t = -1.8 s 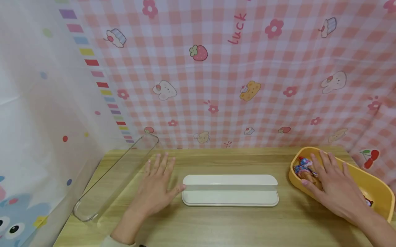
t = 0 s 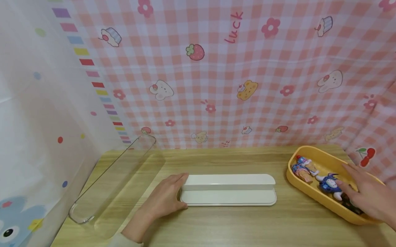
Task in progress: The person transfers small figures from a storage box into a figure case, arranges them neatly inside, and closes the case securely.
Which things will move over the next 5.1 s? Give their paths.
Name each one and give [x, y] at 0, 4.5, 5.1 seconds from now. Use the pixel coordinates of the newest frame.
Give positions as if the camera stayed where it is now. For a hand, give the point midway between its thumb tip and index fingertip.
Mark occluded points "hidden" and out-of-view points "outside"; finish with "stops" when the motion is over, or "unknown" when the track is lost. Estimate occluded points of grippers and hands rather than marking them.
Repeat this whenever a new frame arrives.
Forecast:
black and red cartoon figure: [351, 204] [357, 181] [332, 172]
right hand: [333, 168] [352, 173] [334, 168]

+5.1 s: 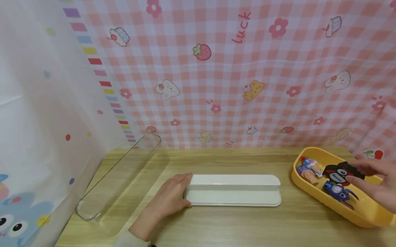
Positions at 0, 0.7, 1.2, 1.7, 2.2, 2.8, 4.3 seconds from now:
black and red cartoon figure: [341, 174] [306, 170] [288, 172] [274, 174] [269, 175] [248, 174] [207, 185]
right hand: [341, 169] [305, 166] [285, 170] [272, 172] [266, 172] [246, 171] [205, 181]

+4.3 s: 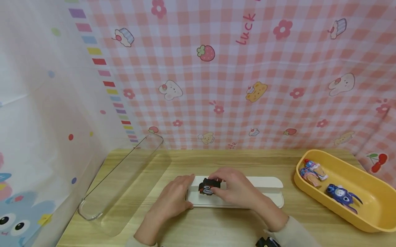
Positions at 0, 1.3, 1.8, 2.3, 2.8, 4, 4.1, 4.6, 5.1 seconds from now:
black and red cartoon figure: [209, 187] [202, 189] stops
right hand: [208, 182] [200, 184] [199, 184] [199, 184] [206, 177] [265, 171] [270, 170] [295, 167] [322, 168]

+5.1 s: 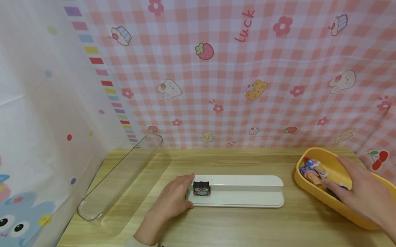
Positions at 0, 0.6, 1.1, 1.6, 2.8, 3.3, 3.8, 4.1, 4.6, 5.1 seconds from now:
blue Stitch figure: [340, 189] [340, 189] [340, 190] [340, 191] [328, 183] [327, 183] [330, 180] [333, 178] [334, 174] [326, 169]
right hand: [322, 167] [340, 175] unknown

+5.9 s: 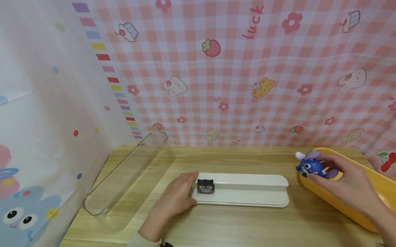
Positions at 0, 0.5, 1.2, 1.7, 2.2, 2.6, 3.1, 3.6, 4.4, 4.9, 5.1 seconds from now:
blue Stitch figure: [312, 167] [297, 167] [275, 169] [263, 170] [251, 176] [245, 179] [240, 183] [235, 187] [233, 190] stops
right hand: [305, 165] [291, 166] [270, 168] [258, 169] [247, 175] [242, 178] [237, 183] [233, 185] [230, 189] stops

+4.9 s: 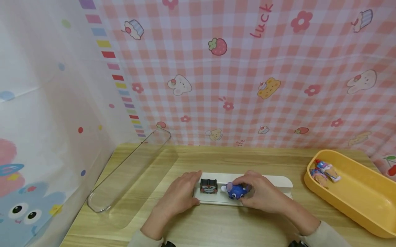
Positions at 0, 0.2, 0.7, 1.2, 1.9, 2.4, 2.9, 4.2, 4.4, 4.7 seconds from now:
right hand: [233, 190] [233, 190] [233, 190] [233, 191] [234, 190] [241, 187] [262, 179] [316, 159] [316, 160] [313, 162]

